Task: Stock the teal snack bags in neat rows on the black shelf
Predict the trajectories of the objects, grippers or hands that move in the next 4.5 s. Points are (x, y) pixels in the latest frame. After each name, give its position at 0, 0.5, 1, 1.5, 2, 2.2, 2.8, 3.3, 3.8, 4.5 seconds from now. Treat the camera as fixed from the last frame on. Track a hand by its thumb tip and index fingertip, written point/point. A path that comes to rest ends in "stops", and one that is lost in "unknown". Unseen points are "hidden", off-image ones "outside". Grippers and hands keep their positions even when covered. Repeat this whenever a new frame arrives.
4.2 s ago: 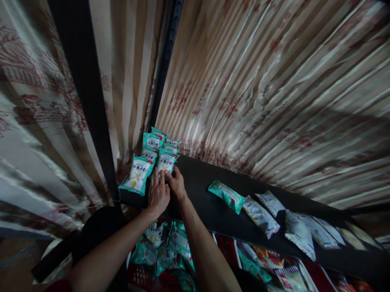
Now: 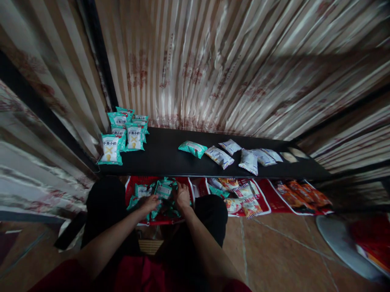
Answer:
teal snack bag: (163, 190) (159, 191) (157, 198) (155, 200) (154, 201) (154, 202) (156, 202) (159, 204) (158, 202) (157, 206)
left hand: (161, 201)/(161, 198) (158, 200)/(156, 195) (151, 189)/(150, 189) (149, 191)/(149, 194) (148, 192)/(148, 193) (148, 193)/(148, 194) (150, 195)/(150, 195) (152, 200)/(151, 200) (153, 202)/(153, 200) (152, 209)/(160, 200)
right hand: (175, 190)/(177, 182) (168, 192)/(167, 189) (170, 192)/(167, 191) (167, 191)/(167, 191) (163, 198)/(163, 196) (163, 198)/(163, 196) (167, 194)/(169, 194) (169, 193)/(169, 197) (162, 198)/(162, 195) (160, 200)/(161, 196)

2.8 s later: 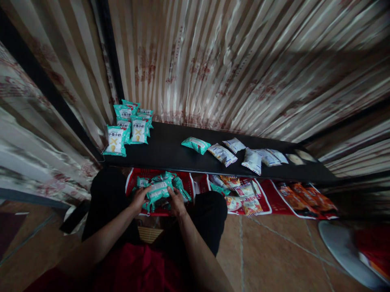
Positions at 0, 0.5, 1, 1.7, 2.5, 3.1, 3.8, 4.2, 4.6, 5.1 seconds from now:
teal snack bag: (158, 191) (160, 193) (160, 192) (159, 195) (156, 193) (154, 190) (150, 191) (150, 191) (150, 192) (148, 203)
left hand: (152, 187)/(151, 187) (154, 192)/(153, 192) (154, 193)/(154, 192) (153, 200)/(161, 193) (160, 207)/(159, 187) (154, 199)/(153, 187) (147, 193)/(149, 189) (147, 194)/(149, 188) (149, 197)/(149, 192) (150, 199)/(148, 195)
right hand: (169, 187)/(171, 188) (171, 186)/(171, 191) (164, 190)/(163, 188) (161, 192)/(163, 189) (161, 189)/(160, 191) (161, 190)/(160, 187) (156, 191)/(162, 186) (156, 191)/(156, 189) (157, 192)/(157, 191) (156, 195)/(157, 193)

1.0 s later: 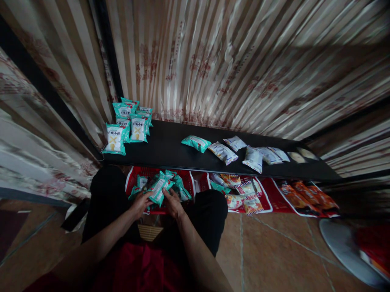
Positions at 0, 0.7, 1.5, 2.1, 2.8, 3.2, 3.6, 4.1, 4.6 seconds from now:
teal snack bag: (159, 191) (160, 194) (158, 193) (156, 189) (153, 190) (154, 190) (155, 191) (154, 193) (152, 195)
left hand: (154, 192)/(154, 190) (153, 199)/(162, 191) (160, 206)/(159, 186) (154, 198)/(153, 186) (147, 192)/(149, 188) (147, 193)/(150, 187) (149, 196)/(149, 190) (150, 198)/(148, 194) (147, 201)/(146, 196)
right hand: (164, 188)/(163, 186) (161, 191)/(163, 188) (161, 188)/(160, 190) (162, 188)/(160, 186) (156, 190)/(162, 185) (156, 190)/(156, 188) (157, 190)/(157, 189) (156, 194)/(157, 192) (154, 195)/(154, 193)

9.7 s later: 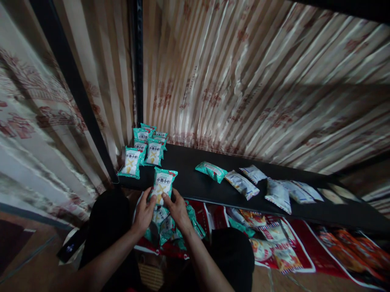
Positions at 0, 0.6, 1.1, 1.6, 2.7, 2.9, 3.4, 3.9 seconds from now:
teal snack bag: (162, 187) (159, 179) (158, 172) (156, 167) (153, 164) stops
left hand: (153, 195)/(152, 188) (151, 187)/(149, 181) (149, 190)/(150, 178) (151, 191)/(154, 176) stops
right hand: (164, 194)/(164, 187) (159, 188)/(160, 185) (158, 179)/(159, 176) (156, 175)/(158, 170) (153, 171)/(155, 166) (153, 171)/(154, 167) (152, 171)/(155, 164) (153, 172)/(157, 164)

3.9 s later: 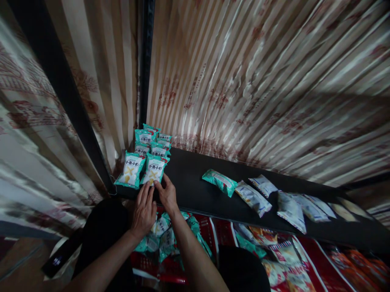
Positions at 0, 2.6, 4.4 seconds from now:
teal snack bag: hidden (176, 223) (178, 241)
right hand: (156, 182)/(160, 172) (188, 227)/(185, 235) unknown

